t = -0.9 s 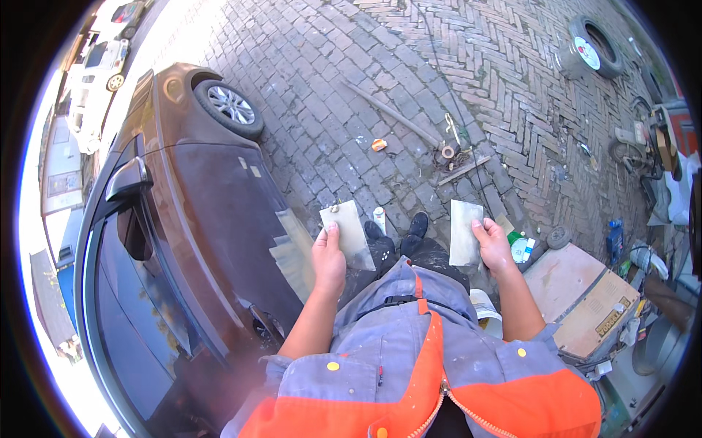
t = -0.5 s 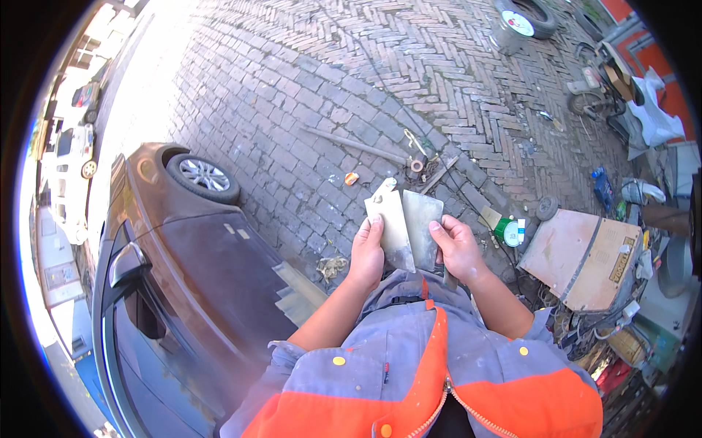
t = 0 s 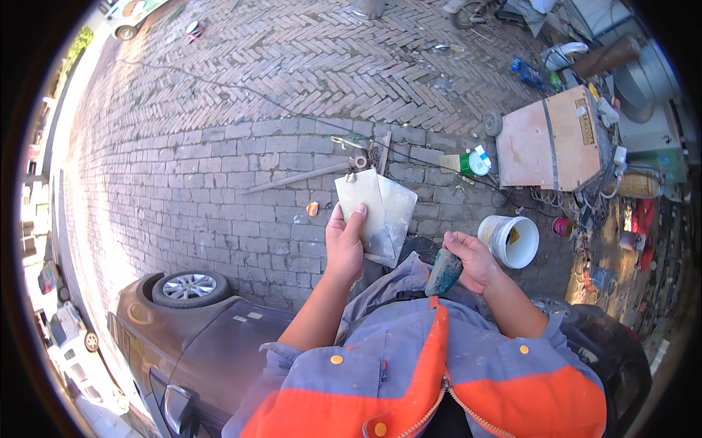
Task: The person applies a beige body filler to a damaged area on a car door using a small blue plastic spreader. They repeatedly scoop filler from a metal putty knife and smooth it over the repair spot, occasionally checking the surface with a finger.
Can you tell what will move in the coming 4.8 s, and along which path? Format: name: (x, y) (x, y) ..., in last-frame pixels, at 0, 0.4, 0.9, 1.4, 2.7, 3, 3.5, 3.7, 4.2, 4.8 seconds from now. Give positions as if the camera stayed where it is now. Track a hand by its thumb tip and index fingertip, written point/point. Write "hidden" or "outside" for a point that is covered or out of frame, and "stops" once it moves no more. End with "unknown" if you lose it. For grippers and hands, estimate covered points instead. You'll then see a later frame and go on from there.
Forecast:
metal putty scraper blade: (361, 208) (402, 210) (490, 179) (539, 159) (535, 142) (508, 124) (515, 140) (511, 130) (557, 176) (534, 119)
metal putty scraper blade: (397, 214) (428, 229) (503, 199) (552, 177) (565, 126) (538, 110) (541, 109) (537, 147) (562, 133) (541, 139)
small blue plastic spreader: (443, 273) (442, 287) (520, 221) hidden hidden hidden hidden hidden hidden hidden
left hand: (363, 208)/(364, 196) (403, 210)/(407, 200) (492, 181)/(490, 175) (542, 157)/(538, 154) (533, 132)/(526, 138) (512, 121)/(509, 123) (515, 132)/(511, 137) (516, 121)/(515, 131) (565, 158)/(560, 168) (539, 122)/(531, 106)
right hand: (453, 230)/(447, 245) (450, 271)/(444, 263) (523, 212)/(518, 210) (581, 157)/(562, 154) (573, 125)/(564, 116) (543, 119)/(537, 111) (547, 105)/(539, 111) (539, 124)/(529, 126) (563, 118)/(545, 111) (546, 125)/(541, 124)

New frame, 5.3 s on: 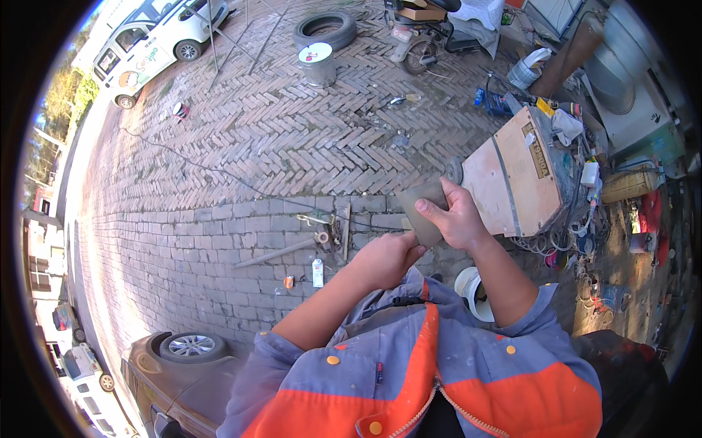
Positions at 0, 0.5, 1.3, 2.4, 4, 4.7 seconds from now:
metal putty scraper blade: (396, 213) (397, 222) (437, 226) (455, 239) hidden hidden
metal putty scraper blade: (423, 211) (417, 246) (465, 221) (477, 235) hidden hidden
white plastic bucket: (475, 292) (475, 292) (475, 292) (475, 292) (489, 292) (508, 310)
left hand: (421, 250)/(413, 248) (396, 223)/(401, 215) (441, 232)/(438, 223) (462, 225)/(457, 231) (467, 280)/(459, 272) (448, 267)/(443, 262)
right hand: (423, 197)/(422, 192) (421, 221)/(410, 225) (464, 210)/(465, 208) (490, 230)/(482, 238) (433, 320)/(424, 322) (473, 311)/(470, 311)

